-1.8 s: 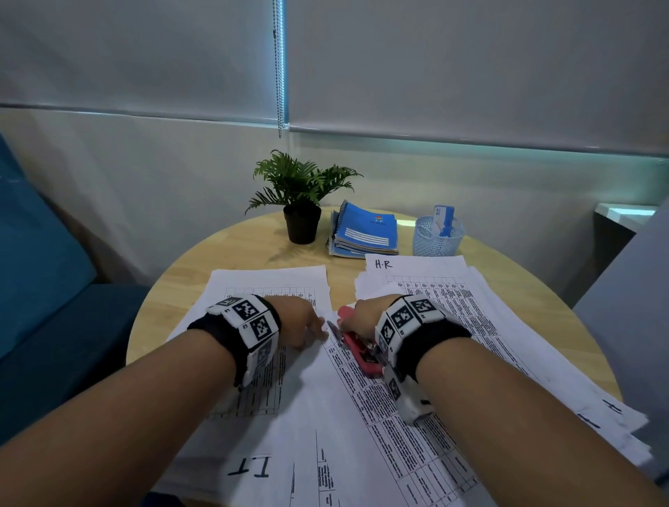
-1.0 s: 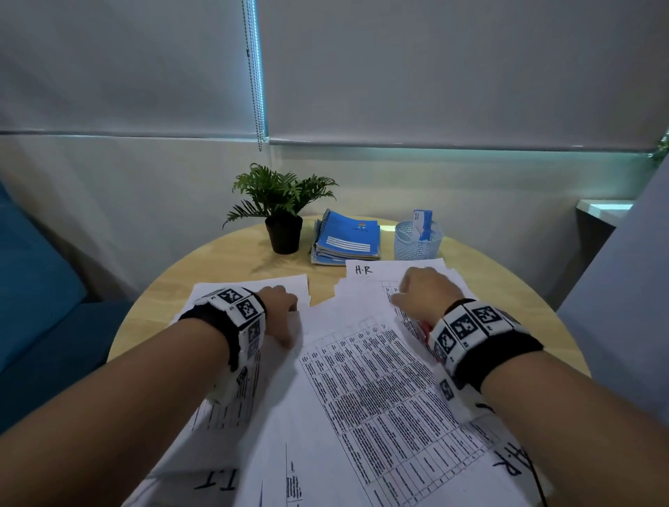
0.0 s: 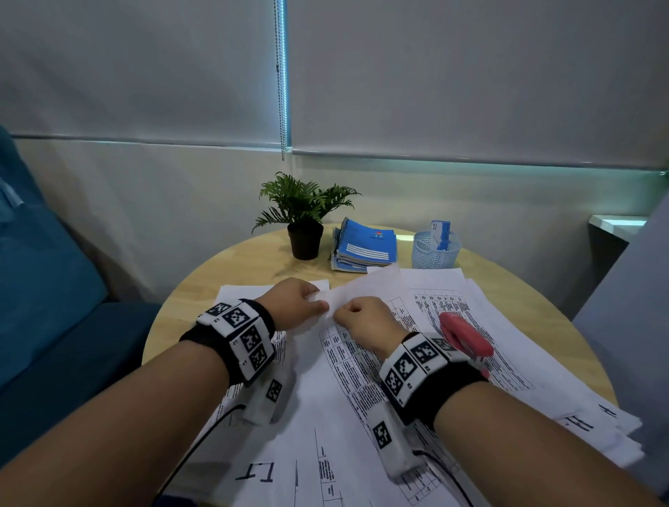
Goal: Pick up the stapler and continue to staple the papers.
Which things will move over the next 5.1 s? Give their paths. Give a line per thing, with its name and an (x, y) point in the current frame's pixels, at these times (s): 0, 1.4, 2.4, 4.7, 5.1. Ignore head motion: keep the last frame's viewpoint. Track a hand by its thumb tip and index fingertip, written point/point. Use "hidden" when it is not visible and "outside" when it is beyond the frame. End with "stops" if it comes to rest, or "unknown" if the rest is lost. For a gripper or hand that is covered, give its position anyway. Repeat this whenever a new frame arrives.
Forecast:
red stapler: (466, 338) (466, 338) (466, 338) (375, 327) (384, 338)
set of printed papers marked HR: (371, 397) (352, 391) (396, 402) (386, 411) (389, 415)
left hand: (328, 303)/(310, 311) (280, 337)/(298, 325) (321, 347)/(329, 321) (338, 340)/(355, 324) (341, 341)/(355, 331)
right hand: (334, 313)/(335, 323) outside/(668, 402) (493, 317)/(502, 321) (376, 328)/(379, 312) (378, 334)/(381, 315)

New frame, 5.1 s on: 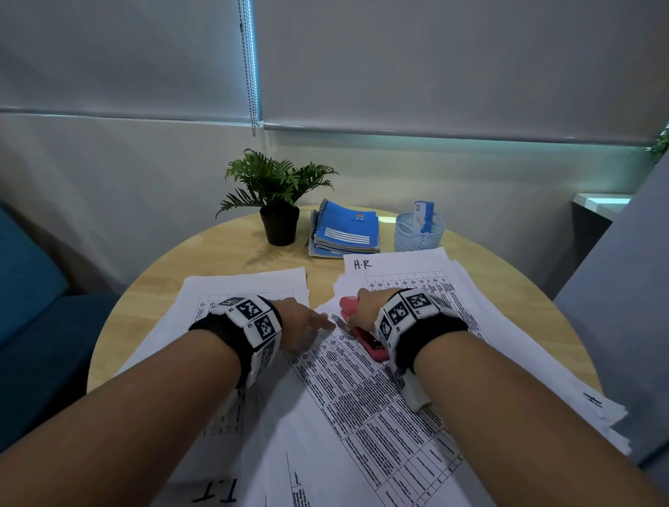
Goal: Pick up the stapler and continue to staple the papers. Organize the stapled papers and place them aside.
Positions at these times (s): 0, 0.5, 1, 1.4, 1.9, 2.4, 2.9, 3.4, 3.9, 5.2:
red stapler: (363, 331) (363, 332) (440, 323) (449, 319) stops
set of printed papers marked HR: (368, 413) (369, 410) (375, 391) (365, 391) (352, 388) (351, 381) (348, 380) (350, 380) (361, 393) (324, 382)
left hand: (315, 336)/(332, 323) (308, 332)/(335, 318) (315, 343)/(308, 304) (309, 333)/(303, 306) (310, 306)/(309, 311) (322, 281)/(303, 297) (321, 278)/(300, 294) (315, 282)/(301, 293) (298, 332)/(297, 295) (275, 334)/(278, 290)
right hand: (357, 326)/(361, 305) (358, 325)/(361, 309) (415, 315)/(430, 303) (356, 304)/(356, 306) (335, 303)/(343, 310) (343, 284)/(340, 288) (340, 289)/(339, 290) (354, 261)/(357, 265) (507, 292)/(504, 292) (641, 347)/(629, 352)

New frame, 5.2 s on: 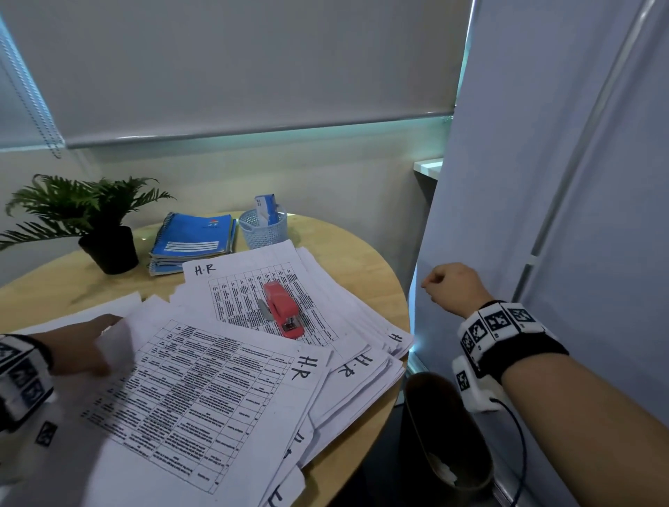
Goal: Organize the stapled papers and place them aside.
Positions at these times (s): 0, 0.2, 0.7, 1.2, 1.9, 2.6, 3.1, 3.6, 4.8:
set of printed papers marked HR: (188, 402) (184, 394) (123, 319) (100, 219) (123, 234) (80, 279) (96, 297) (101, 300) (100, 295)
left hand: (108, 372)/(113, 323) (94, 337)/(110, 289) outside/(29, 167) outside (26, 261)/(19, 247) outside outside outside outside
right hand: (430, 282)/(426, 289) (360, 262)/(358, 262) (143, 257)/(173, 238) (147, 171)/(168, 162) (172, 230)/(202, 195) (181, 195)/(188, 182) (198, 237)/(208, 225) (193, 250)/(200, 238) (202, 256)/(210, 237)

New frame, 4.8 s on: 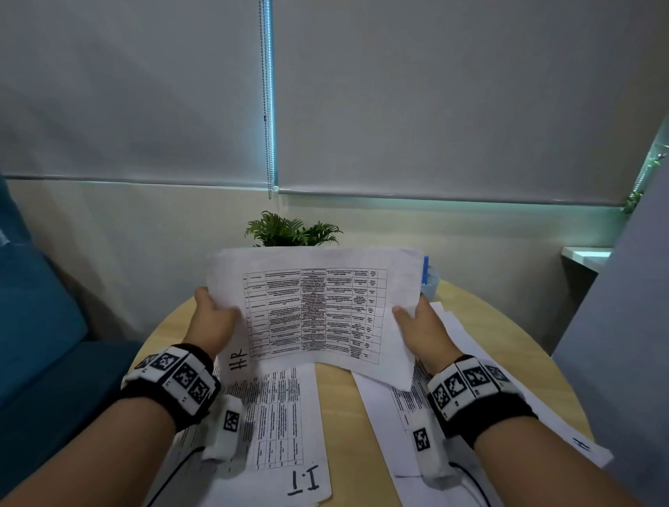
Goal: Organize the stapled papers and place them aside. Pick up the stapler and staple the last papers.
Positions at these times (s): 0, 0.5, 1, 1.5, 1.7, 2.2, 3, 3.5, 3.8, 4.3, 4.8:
red stapler: (441, 369) (441, 369) (447, 362) (429, 318) (424, 277) (385, 300) (419, 284) (387, 339) (439, 349) (464, 377) (338, 364)
set of printed papers marked HR: (314, 316) (320, 388) (327, 383) (327, 386) (328, 388) (328, 389) (322, 379) (329, 297) (374, 347) (423, 401) (424, 391)
set of printed papers marked IT: (258, 423) (258, 423) (258, 423) (258, 423) (258, 423) (258, 423) (258, 423) (258, 423) (258, 423) (247, 414) (253, 422)
left hand: (233, 308)/(219, 291) (326, 303)/(330, 271) (333, 306)/(345, 301) (336, 312)/(346, 307) (338, 310)/(349, 306) (344, 308)/(354, 303) (315, 311)/(316, 308) (261, 240)/(262, 245) (275, 291)/(272, 284) (243, 365)/(241, 361) (232, 353)/(235, 320)
right hand: (395, 304)/(398, 288) (369, 346)/(362, 330) (417, 330)/(441, 324) (412, 322)/(433, 318) (404, 267)/(425, 269) (385, 274)/(383, 293) (425, 259)/(423, 270) (376, 298)/(363, 315) (411, 300)/(413, 322) (433, 336)/(460, 353) (317, 349)/(342, 370)

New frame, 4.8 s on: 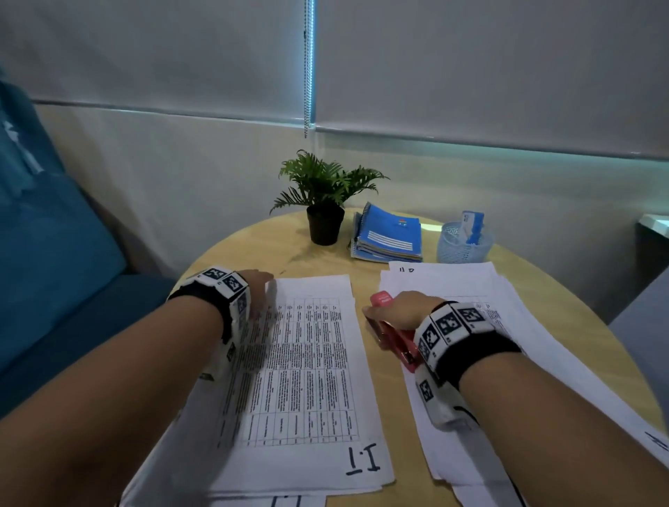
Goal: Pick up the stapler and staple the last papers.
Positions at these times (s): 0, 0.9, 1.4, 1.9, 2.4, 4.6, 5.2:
red stapler: (395, 332) (392, 324) (475, 257) (462, 337) (384, 363) (424, 356) hidden
set of printed papers marked IT: (287, 376) (296, 332) (372, 321) (416, 435) (406, 441) (404, 432) (405, 432)
left hand: (263, 300)/(267, 268) (271, 242)/(265, 230) (305, 125)/(292, 101) (313, 313)/(327, 295) (319, 339)/(340, 328) (323, 334)/(336, 335) (328, 330)/(327, 305)
right hand: (354, 306)/(378, 329) (371, 286)/(363, 315) (479, 208)/(447, 240) (414, 303)/(446, 332) (365, 347)/(381, 348) (403, 330)/(423, 345) (385, 320)/(394, 323)

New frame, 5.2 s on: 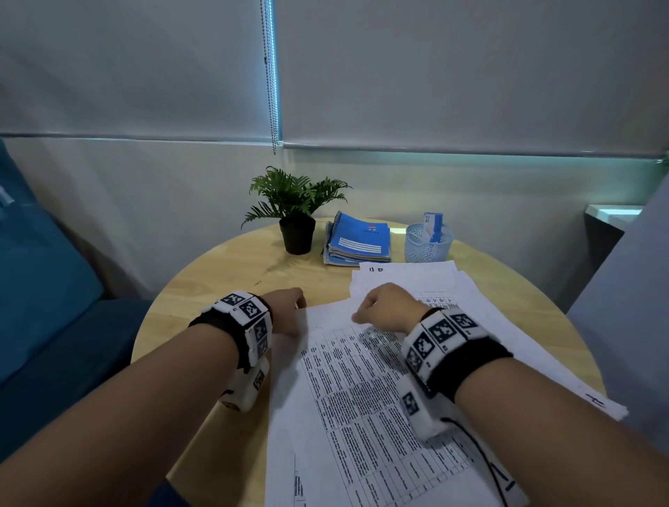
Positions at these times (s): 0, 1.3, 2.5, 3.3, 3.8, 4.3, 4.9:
red stapler: hidden (431, 338) (431, 338) (442, 344) (400, 313) (361, 333) (362, 342)
set of printed papers marked IT: (371, 413) (355, 411) (313, 396) (362, 412) (369, 412) (357, 415) (356, 412)
left hand: (302, 331)/(300, 308) (290, 320)/(297, 308) (261, 329)/(269, 318) (312, 346)/(330, 329) (318, 334)/(336, 330) stops
right hand: (353, 316)/(362, 318) (396, 284)/(403, 282) outside (422, 335)/(443, 334) (380, 299)/(384, 282) (351, 326)/(355, 306) (350, 320)/(354, 314)

